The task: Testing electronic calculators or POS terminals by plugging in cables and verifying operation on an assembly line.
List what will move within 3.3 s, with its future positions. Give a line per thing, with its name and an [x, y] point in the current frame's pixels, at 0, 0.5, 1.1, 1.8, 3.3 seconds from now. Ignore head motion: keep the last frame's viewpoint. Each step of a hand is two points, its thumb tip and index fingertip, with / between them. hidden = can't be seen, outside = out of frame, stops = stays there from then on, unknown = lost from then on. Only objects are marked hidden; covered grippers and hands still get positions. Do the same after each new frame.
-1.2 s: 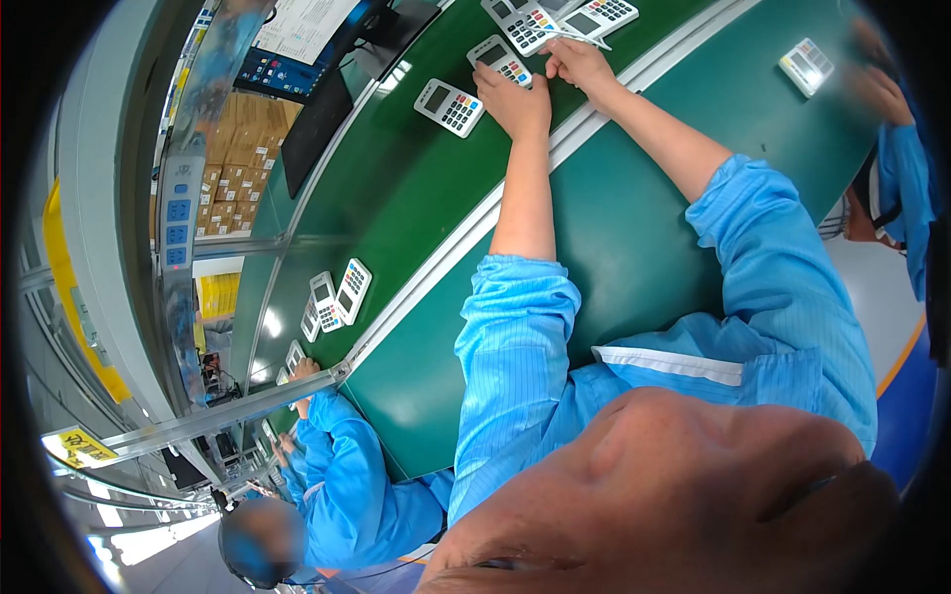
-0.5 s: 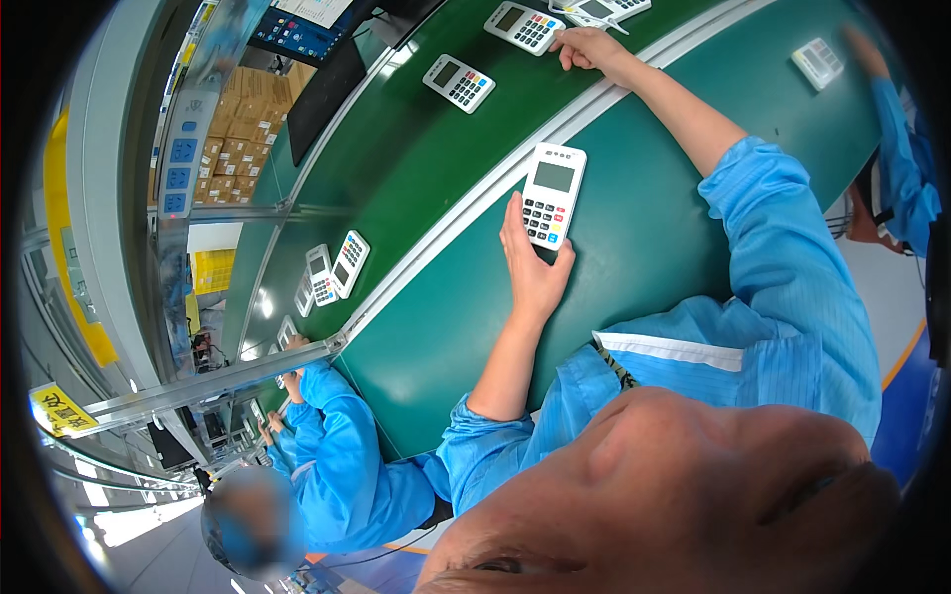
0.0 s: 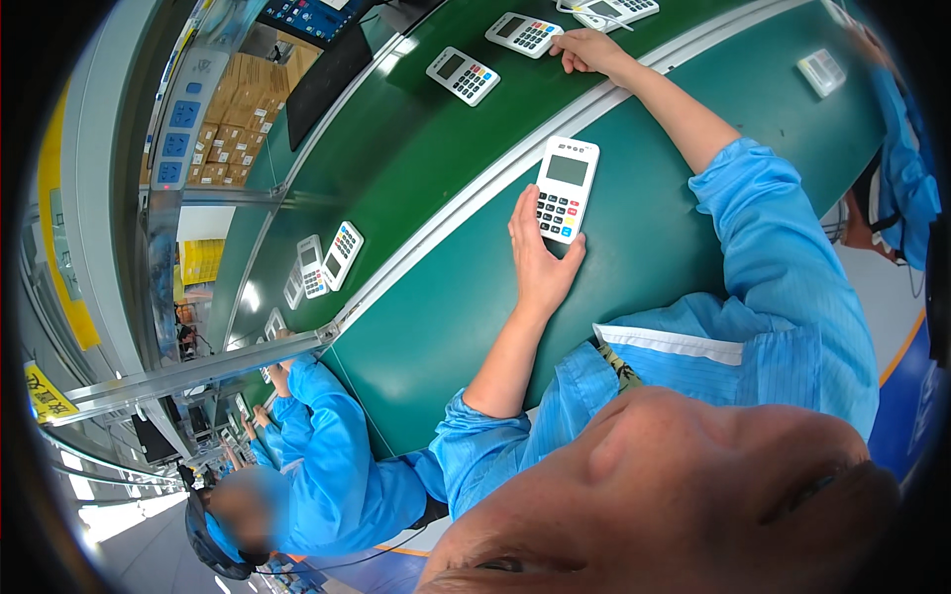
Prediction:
white POS terminal with keypad: [563, 189] [565, 185] [567, 182] [578, 160] [643, 167]
left hand: [578, 240]/[533, 189] [580, 235]/[540, 186] [582, 231]/[543, 183] [603, 190]/[553, 152] [644, 204]/[623, 155]
right hand: [553, 39]/[555, 55] [550, 45]/[549, 59] [539, 47]/[541, 63] [539, 16]/[544, 27] [572, 63]/[558, 51]

